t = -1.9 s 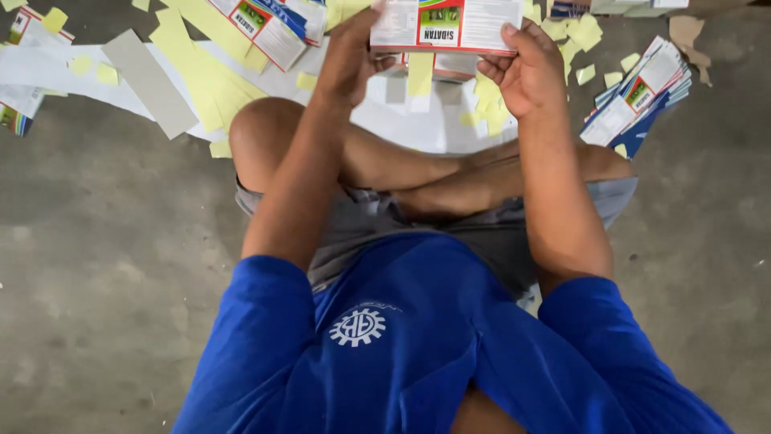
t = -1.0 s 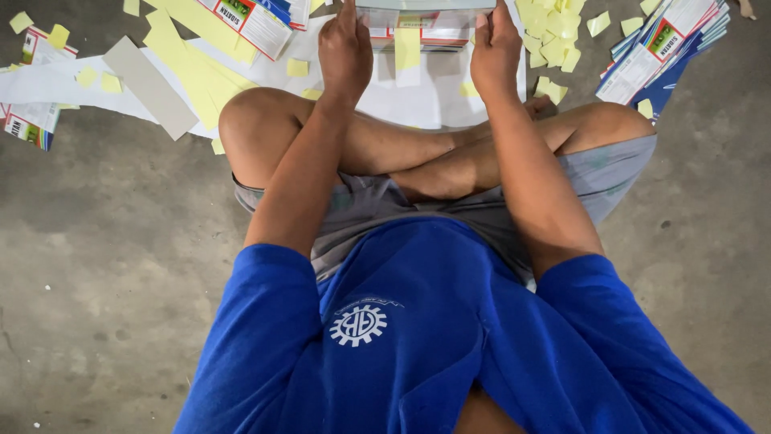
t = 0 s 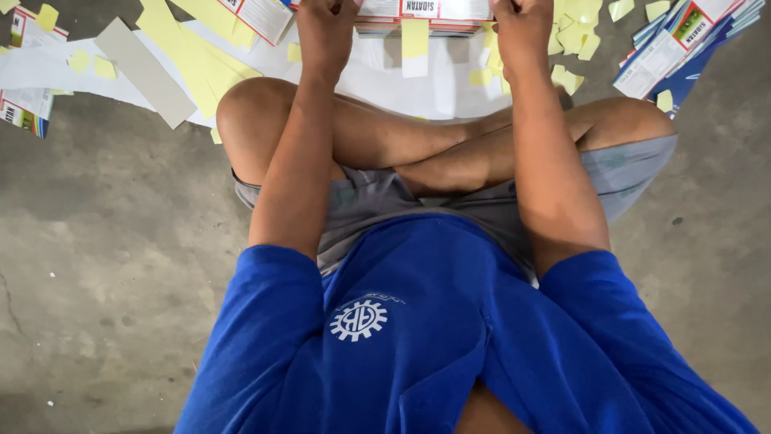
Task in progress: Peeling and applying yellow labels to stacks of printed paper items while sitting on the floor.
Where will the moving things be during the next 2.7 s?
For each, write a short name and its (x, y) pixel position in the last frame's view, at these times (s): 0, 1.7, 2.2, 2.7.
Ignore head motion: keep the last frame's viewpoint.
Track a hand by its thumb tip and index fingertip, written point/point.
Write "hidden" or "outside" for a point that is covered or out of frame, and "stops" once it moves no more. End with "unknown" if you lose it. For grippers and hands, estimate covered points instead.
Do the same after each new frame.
stack of printed Sidatan labels: (424, 7) (443, 6) (423, 4) (421, 5)
left hand: outside/(343, 13) (404, 28)/outside (401, 32)/outside (397, 29)/outside
right hand: outside/(492, 6) (504, 1)/(510, 16) (412, 29)/(412, 38) (413, 27)/(413, 30)

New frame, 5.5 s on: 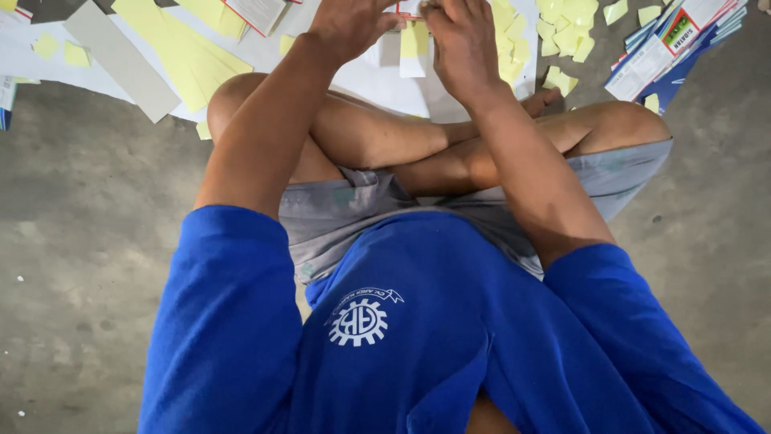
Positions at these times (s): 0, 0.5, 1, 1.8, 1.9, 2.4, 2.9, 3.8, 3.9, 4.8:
stack of printed Sidatan labels: hidden (413, 3) outside (401, 0) outside (416, 12) stops
yellow-backed adhesive strip: (413, 40) (413, 26) (411, 2) outside outside outside outside outside outside hidden
yellow-backed adhesive strip: hidden hidden hidden hidden hidden hidden (192, 61) outside outside (423, 19)
right hand: (439, 28)/(427, 16) (420, 43)/(423, 35) outside outside outside (486, 9)/outside (465, 31)/(471, 20) (430, 42)/(424, 33) (420, 44)/(414, 37) (429, 43)/(442, 29)

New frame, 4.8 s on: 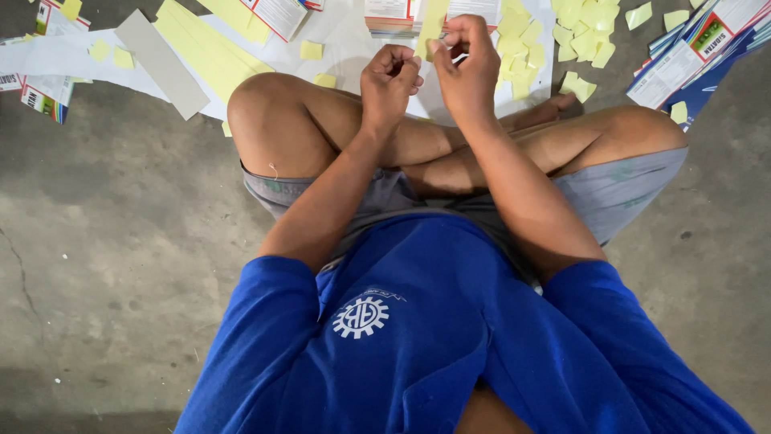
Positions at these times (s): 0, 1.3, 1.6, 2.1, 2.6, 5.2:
yellow-backed adhesive strip: (432, 22) (427, 34) (425, 36) (426, 35) (424, 26) (421, 19)
left hand: (415, 58)/(416, 59) (421, 61)/(425, 57) (417, 61)/(417, 65) (413, 60)/(416, 61) (418, 30)/(415, 53) unknown
right hand: (437, 44)/(450, 30) (430, 53)/(442, 33) (429, 53)/(442, 28) (421, 52)/(428, 47) (446, 44)/(444, 42) outside

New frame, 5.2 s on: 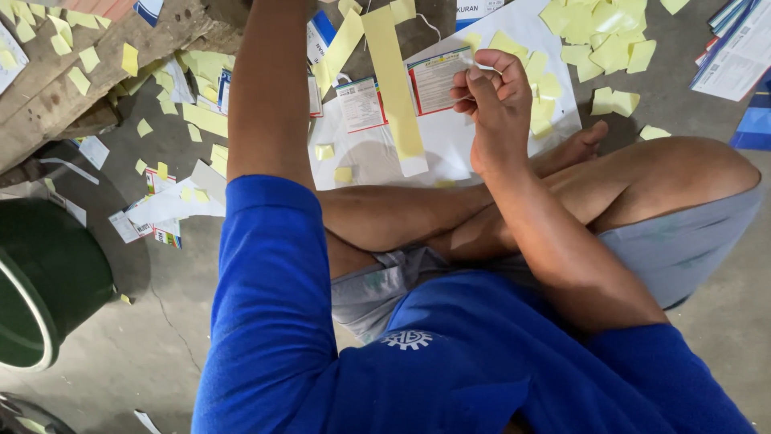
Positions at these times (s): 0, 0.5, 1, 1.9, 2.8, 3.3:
stack of printed Sidatan labels: hidden hidden hidden (371, 128) (386, 85) (389, 88)
right hand: (475, 71)/(478, 60) (471, 79)/(474, 66) (474, 88)/(477, 74) (425, 115)/(421, 99) (442, 81)/(450, 44) (451, 82)/(460, 45)

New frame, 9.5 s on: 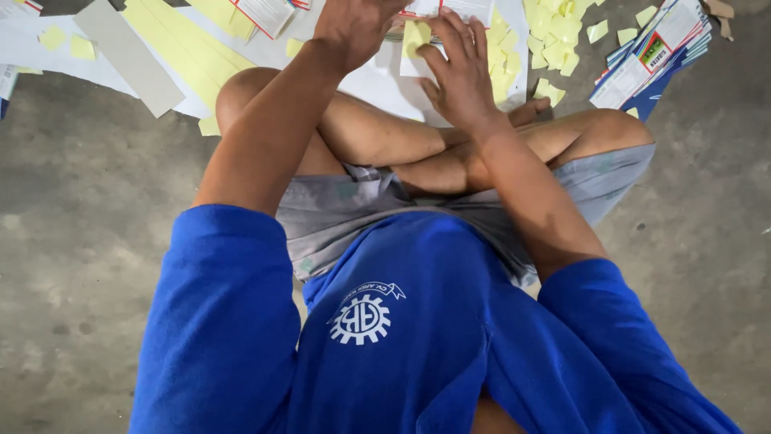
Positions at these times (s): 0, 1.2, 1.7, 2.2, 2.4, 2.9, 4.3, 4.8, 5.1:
stack of printed Sidatan labels: hidden (415, 3) outside (432, 17) stops
yellow-backed adhesive strip: (416, 40) (417, 8) (422, 11) (429, 15) stops
yellow-backed adhesive strip: hidden hidden hidden hidden hidden (192, 49) (420, 43) (416, 44) (413, 53)
right hand: (418, 84)/(424, 48) outside unknown

